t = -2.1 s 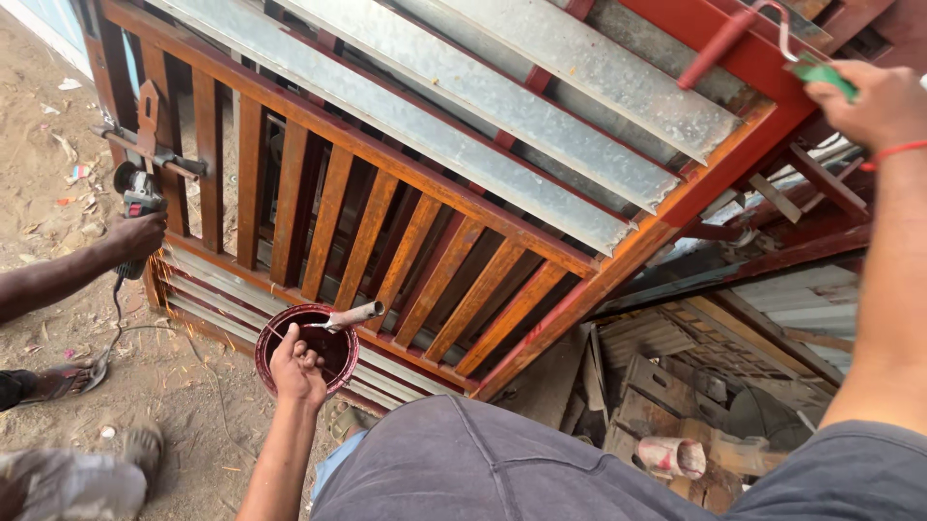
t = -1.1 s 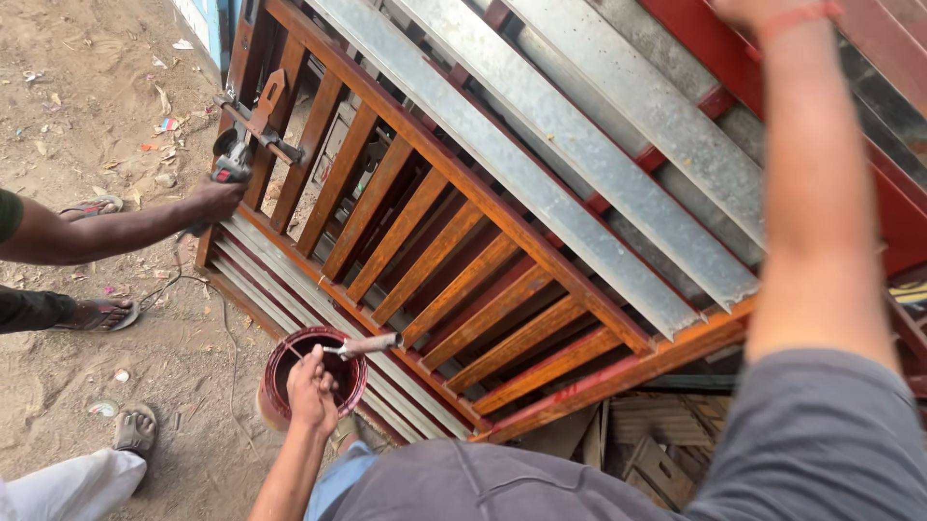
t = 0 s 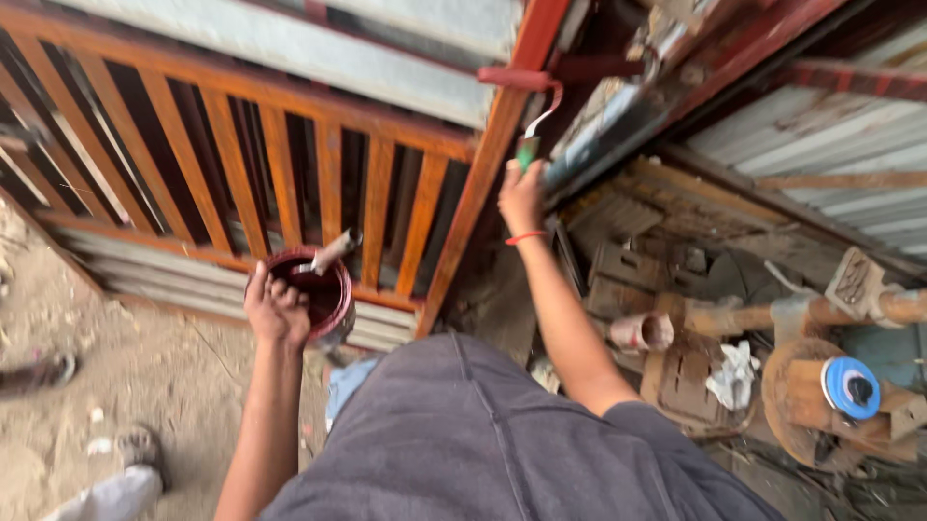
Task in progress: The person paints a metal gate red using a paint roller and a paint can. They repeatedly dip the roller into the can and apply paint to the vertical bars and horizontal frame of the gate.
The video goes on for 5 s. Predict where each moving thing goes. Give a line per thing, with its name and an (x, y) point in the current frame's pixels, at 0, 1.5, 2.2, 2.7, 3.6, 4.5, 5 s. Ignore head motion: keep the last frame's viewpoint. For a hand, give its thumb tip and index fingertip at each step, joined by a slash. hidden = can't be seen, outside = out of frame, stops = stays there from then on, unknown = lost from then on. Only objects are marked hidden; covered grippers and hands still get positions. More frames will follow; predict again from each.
green-handled paint roller: (537, 119) (577, 66) (597, 60) (583, 70) (565, 99) (543, 137) (529, 166)
red paint can: (307, 298) (323, 293) (327, 287) (334, 287) stops
grey-handled paint roller: (333, 252) (371, 262) (373, 255) (381, 251) stops
left hand: (256, 269)/(266, 288) (297, 261)/(303, 273) (300, 257)/(305, 267) (307, 251)/(309, 265) (308, 245)/(312, 261) stops
right hand: (514, 164)/(532, 161) (558, 91)/(554, 95) (568, 111)/(571, 119) (553, 111)/(559, 119) (537, 144)/(545, 151) (517, 178)/(529, 182) (505, 193)/(517, 196)

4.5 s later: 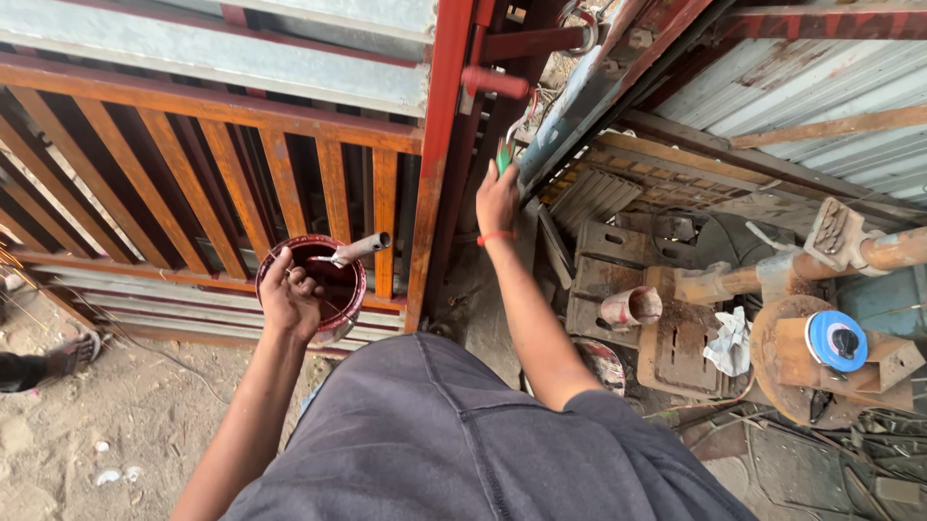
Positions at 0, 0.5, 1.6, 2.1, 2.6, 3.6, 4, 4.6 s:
green-handled paint roller: (511, 127) (502, 158) (460, 181) (449, 192) (445, 192) (474, 275) (482, 277) (483, 284)
red paint can: (313, 289) (314, 291) (309, 298) (319, 297) (326, 303) (339, 271) (340, 289) (327, 302)
grey-handled paint roller: (359, 249) (361, 254) (349, 259) (351, 260) (355, 267) (384, 255) (388, 269) (372, 279)
left hand: (283, 253)/(288, 270) (283, 254)/(288, 270) (272, 267)/(279, 282) (269, 274)/(279, 290) (271, 281)/(283, 295) (315, 247)/(316, 264) (322, 254)/(321, 272) (301, 274)/(303, 292)
right hand: (490, 172)/(503, 174) (480, 187)/(494, 189) (472, 201)/(457, 208) (463, 218)/(450, 232) (436, 232)/(446, 226) (464, 293)/(470, 295) (476, 291)/(482, 296) (476, 302)/(485, 299)

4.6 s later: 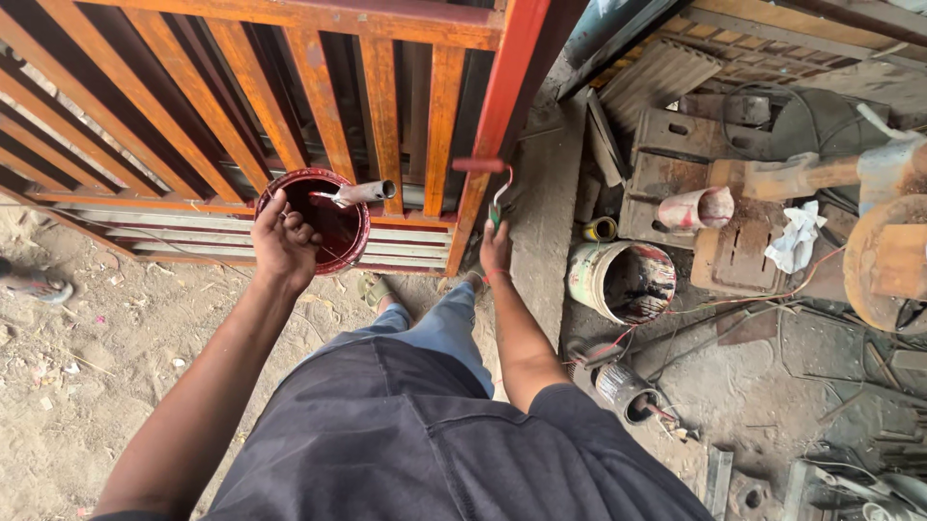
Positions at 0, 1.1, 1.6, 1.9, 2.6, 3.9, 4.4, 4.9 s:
green-handled paint roller: (497, 192) (579, 318) (476, 392) (426, 367) (424, 347) (404, 232) (361, 229) (379, 196)
red paint can: (314, 221) (382, 284) (361, 307) (357, 324) (372, 274) (381, 268) (334, 228) (304, 169)
grey-handled paint roller: (364, 192) (414, 264) (395, 319) (385, 333) (379, 333) (470, 261) (414, 192) (351, 114)
left hand: (280, 191)/(285, 212) (355, 242)/(352, 264) (366, 277)/(356, 292) (359, 284)/(355, 301) (384, 266)/(385, 270) (373, 221)/(393, 238) (313, 184)/(343, 196) (261, 128)/(293, 136)
right hand: (490, 213)/(500, 210) (555, 336)/(545, 335) (444, 408)/(445, 400) (403, 397)/(412, 384) (406, 391)/(422, 381) (398, 244)/(402, 251) (387, 245)/(387, 235) (416, 232)/(419, 208)

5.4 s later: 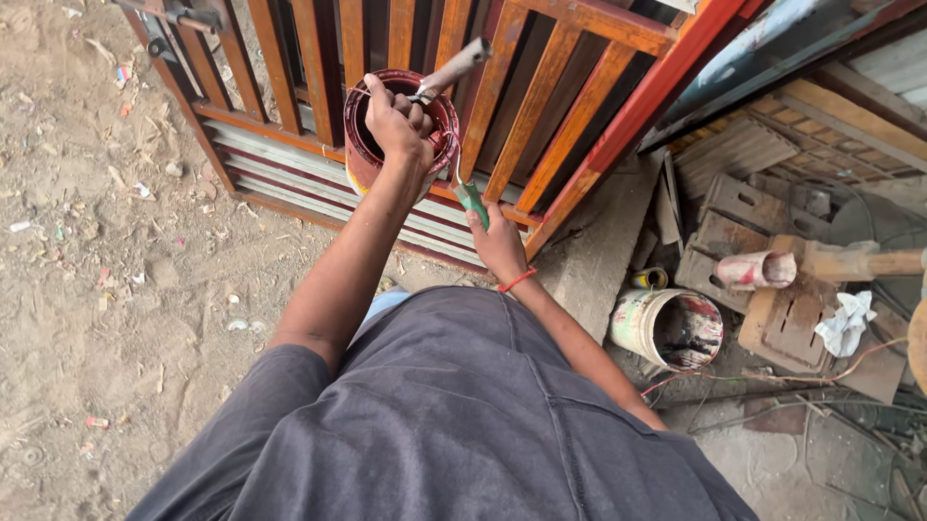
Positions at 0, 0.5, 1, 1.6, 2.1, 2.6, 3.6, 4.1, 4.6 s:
green-handled paint roller: (459, 179) (500, 152) (488, 158) (490, 154) (496, 169) outside outside outside outside
red paint can: (398, 130) (409, 123) (406, 130) (392, 144) (343, 171) (199, 193) (67, 253) (68, 208) (128, 197)
grey-handled paint roller: (452, 71) (473, 67) (475, 81) (454, 92) (378, 111) (220, 146) (83, 207) (97, 169) (148, 147)
left hand: (363, 80)/(388, 107) (368, 80)/(395, 111) (379, 84)/(404, 113) (361, 104)/(385, 128) (283, 135)/(310, 155) (129, 162)/(156, 182) (16, 259)/(41, 264) (22, 212)/(49, 225) (65, 183)/(92, 198)
right hand: (470, 213)/(477, 217) (509, 195)/(511, 211) (503, 198)/(505, 214) (505, 198)/(504, 210) (519, 202)/(512, 214) (462, 10)/(482, 20) outside outside outside

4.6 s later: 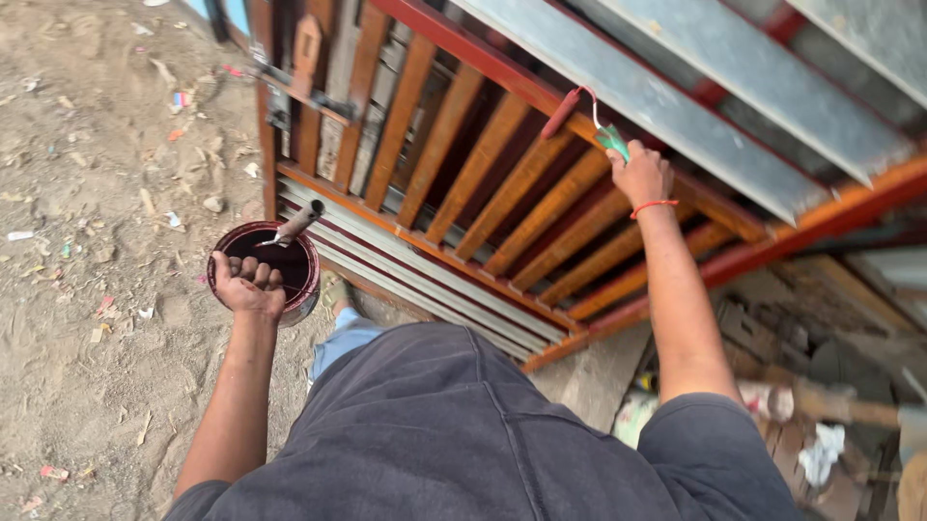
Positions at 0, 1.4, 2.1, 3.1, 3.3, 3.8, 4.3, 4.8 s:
green-handled paint roller: (595, 122) (562, 73) (769, 240) (725, 225) (775, 279) (754, 247) (772, 255) (763, 269)
red paint can: (267, 272) (233, 293) (293, 261) (293, 291) (325, 283) (382, 297) (390, 298) (394, 298)
grey-handled paint roller: (295, 224) (254, 240) (309, 213) (309, 231) (347, 225) (396, 242) (409, 241) (408, 241)
left hand: (209, 253)/(234, 271) (166, 289)/(196, 298) (207, 245)/(237, 268) (197, 271)/(234, 292) (240, 260)/(274, 282) (306, 269)/(336, 296) (317, 270)/(346, 298) (316, 278)/(344, 303)
right hand: (610, 152)/(631, 154) (581, 103)/(597, 105) (781, 275)/(800, 280) (735, 252)/(740, 259) (775, 300)/(765, 313) (738, 248)/(718, 235) (749, 255)/(736, 241) (749, 265)/(730, 252)

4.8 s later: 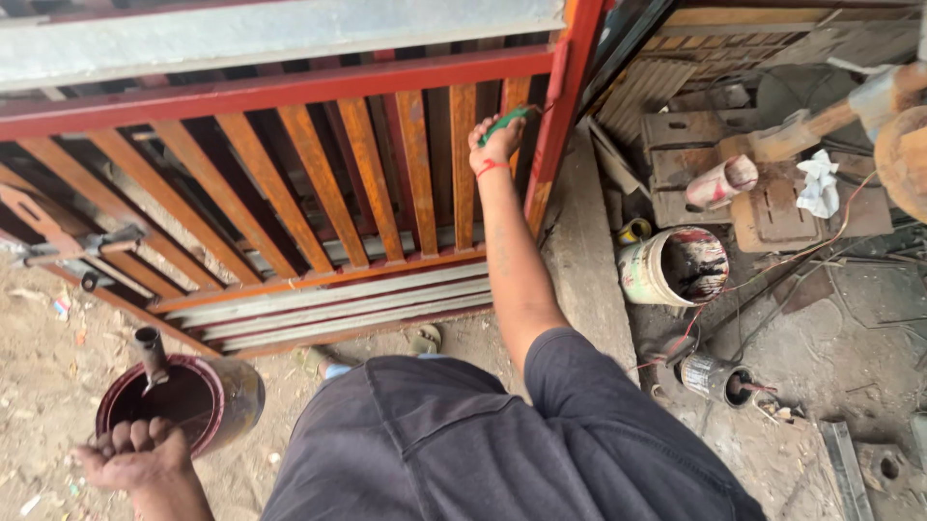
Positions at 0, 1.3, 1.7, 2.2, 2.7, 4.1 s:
green-handled paint roller: (536, 109) (269, 186) (165, 171) (220, 193) (224, 174) (242, 235)
red paint can: (178, 408) (106, 477) (86, 481) outside outside outside
grey-handled paint roller: (152, 357) (78, 429) (61, 436) outside outside outside
left hand: (58, 457)/(105, 456) outside/(57, 520) outside outside outside outside
right hand: (522, 116)/(495, 119) (291, 218)/(298, 232) (184, 200)/(198, 219) (226, 212)/(232, 227) (229, 217)/(244, 220) (237, 208)/(245, 209)

